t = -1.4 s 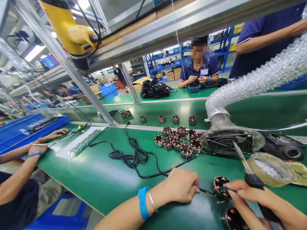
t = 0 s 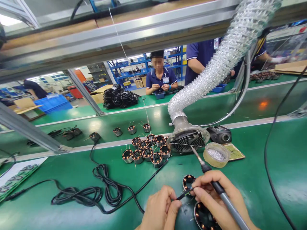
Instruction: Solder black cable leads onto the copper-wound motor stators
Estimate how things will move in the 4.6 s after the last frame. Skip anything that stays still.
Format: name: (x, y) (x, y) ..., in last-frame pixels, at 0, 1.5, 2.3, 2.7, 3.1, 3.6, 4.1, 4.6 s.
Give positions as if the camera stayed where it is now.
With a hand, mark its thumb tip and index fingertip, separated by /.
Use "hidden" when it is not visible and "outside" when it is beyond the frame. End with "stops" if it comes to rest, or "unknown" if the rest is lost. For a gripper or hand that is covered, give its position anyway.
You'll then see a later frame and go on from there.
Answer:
soldering iron: (216, 185) (207, 189) (203, 187) (201, 194) (199, 194) (197, 200) (201, 201) (203, 200)
copper-wound motor stator: (206, 216) (206, 216) (206, 216) (200, 208) (199, 205) (197, 210) (200, 214) (201, 215)
bundled black power cable: (110, 187) (120, 182) (110, 187) stops
thin silver solder wire: (143, 102) (143, 102) (143, 102) (143, 102) (143, 102) (143, 102) (138, 108) (141, 108)
left hand: (179, 200)/(174, 203) (191, 201)/(192, 210) (181, 192)/(183, 201) (178, 186)/(180, 197) (183, 190)/(179, 205) (185, 200)/(187, 209) (184, 203)/(182, 213) (185, 201)/(182, 207)
right hand: (197, 188)/(201, 185) (186, 193)/(187, 182) (188, 192)/(188, 183) (187, 200)/(185, 195) (190, 202)/(184, 192) (187, 207)/(181, 202) (194, 202)/(186, 202) (194, 201)/(188, 201)

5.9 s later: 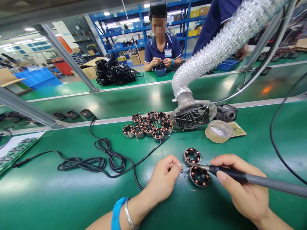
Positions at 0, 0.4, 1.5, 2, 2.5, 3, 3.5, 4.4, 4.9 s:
soldering iron: (237, 176) (234, 176) (229, 190) (226, 184) (210, 183) (209, 178) (217, 178) (241, 195) (245, 203)
thin silver solder wire: (146, 80) (146, 83) (147, 85) (146, 84) (135, 81) (140, 78) (139, 80) (143, 82) (144, 83)
left hand: (180, 164)/(179, 171) (181, 165)/(180, 172) (182, 165)/(180, 173) (182, 165)/(179, 173) (185, 170)/(182, 180) (186, 169)/(180, 176) (184, 166)/(180, 175) (184, 167)/(180, 178) (185, 167)/(180, 179)
right hand: (218, 168)/(214, 166) (215, 169)/(210, 167) (219, 186)/(212, 180) (215, 181)/(207, 168) (194, 174)/(185, 171) (194, 174)/(188, 165) (203, 172)/(195, 163) (225, 188)/(218, 184) (228, 196)/(220, 188)

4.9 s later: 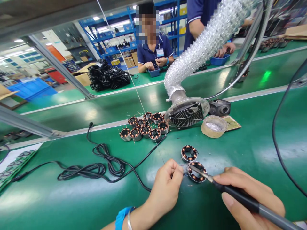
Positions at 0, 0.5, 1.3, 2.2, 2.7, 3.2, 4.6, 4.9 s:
soldering iron: (237, 195) (234, 185) (206, 185) (213, 179) (243, 198) (242, 198) (234, 173) (204, 179)
left hand: (182, 165)/(178, 177) (182, 164)/(178, 177) (182, 170)/(180, 182) (186, 169)/(179, 179) (183, 168)/(178, 180) (185, 168)/(179, 180) (185, 171)/(179, 179) (190, 174)/(182, 180)
right hand: (223, 190)/(214, 183) (221, 180)/(212, 168) (197, 181)/(187, 178) (197, 173)/(194, 170) (227, 192)/(214, 178) (226, 192)/(217, 185) (215, 161)/(209, 158) (196, 175)/(187, 177)

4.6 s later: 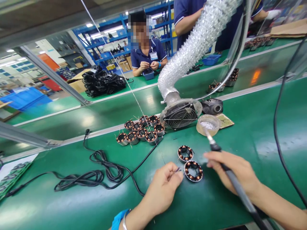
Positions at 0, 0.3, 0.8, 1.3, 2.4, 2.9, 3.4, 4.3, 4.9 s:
soldering iron: (227, 171) (199, 179) (201, 173) (198, 171) (197, 159) (197, 163) (196, 166) (198, 164) (200, 163)
copper-wound motor stator: (193, 171) (193, 171) (192, 170) (191, 172) (202, 198) stops
copper-wound motor stator: (185, 153) (185, 153) (185, 153) (185, 153) (185, 154) (187, 161) (186, 163) (187, 162) (189, 163)
bundled black power cable: (111, 169) (110, 168) (112, 167) (111, 168) (111, 168) (111, 168) (111, 168) (111, 168) (96, 167)
thin silver solder wire: (131, 89) (132, 89) (125, 92) (131, 90) (131, 74) (133, 90) (125, 88) (127, 95) (111, 96)
left hand: (182, 172)/(177, 181) (186, 174)/(180, 181) (185, 171)/(183, 176) (179, 173)/(181, 182) (181, 164)/(178, 168) (184, 169)/(176, 171) (186, 174)/(178, 183) (175, 147)/(175, 160) (75, 166)/(82, 162)
right hand: (210, 160)/(204, 158) (192, 175)/(183, 177) (192, 173)/(186, 173) (191, 173)/(182, 170) (192, 159)/(185, 153) (189, 165)/(185, 156) (191, 168)/(185, 158) (190, 166)/(185, 156) (188, 169)/(185, 156)

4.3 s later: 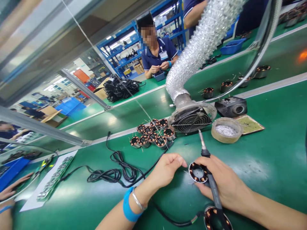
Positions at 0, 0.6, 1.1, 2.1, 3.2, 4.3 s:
soldering iron: (211, 176) (214, 175) (214, 175) (216, 171) (208, 169) (234, 170)
bundled black power cable: (126, 169) (115, 165) (103, 191) stops
bundled black power cable: (103, 176) (103, 176) (103, 177) (107, 176) (110, 172) (115, 169)
thin silver solder wire: (137, 101) (124, 102) (124, 101) (124, 97) (127, 103) (141, 101)
left hand: (184, 155)/(185, 168) (99, 164)/(104, 160) (165, 156)/(164, 154) (188, 174)/(190, 184) (188, 170)/(186, 175) (186, 163)/(186, 167)
right hand: (202, 177)/(195, 165) (200, 179)/(197, 165) (203, 178)/(198, 163) (196, 175)/(195, 167) (196, 165)/(189, 160) (222, 167)/(214, 161)

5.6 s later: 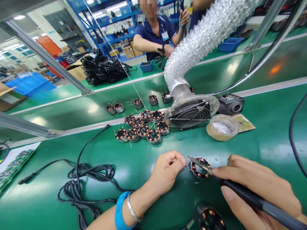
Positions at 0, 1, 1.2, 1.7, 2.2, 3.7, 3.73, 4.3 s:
soldering iron: (240, 191) (216, 177) (213, 179) (212, 172) (249, 188) (250, 193) (250, 193) (217, 185)
thin silver solder wire: (133, 85) (122, 83) (129, 82) (127, 83) (128, 82) (133, 85) (133, 85) (129, 87)
left hand: (183, 161)/(184, 166) (188, 163)/(183, 171) (190, 162)/(181, 171) (187, 161)/(181, 171) (187, 161)/(184, 169) (187, 160)/(184, 170) (186, 160)/(184, 170) (191, 170)/(185, 181)
right hand: (229, 183)/(218, 178) (200, 166)/(190, 166) (197, 168)/(186, 166) (199, 164)/(189, 159) (230, 180)/(215, 165) (235, 187)/(223, 179) (235, 187)/(223, 179) (203, 175)/(191, 176)

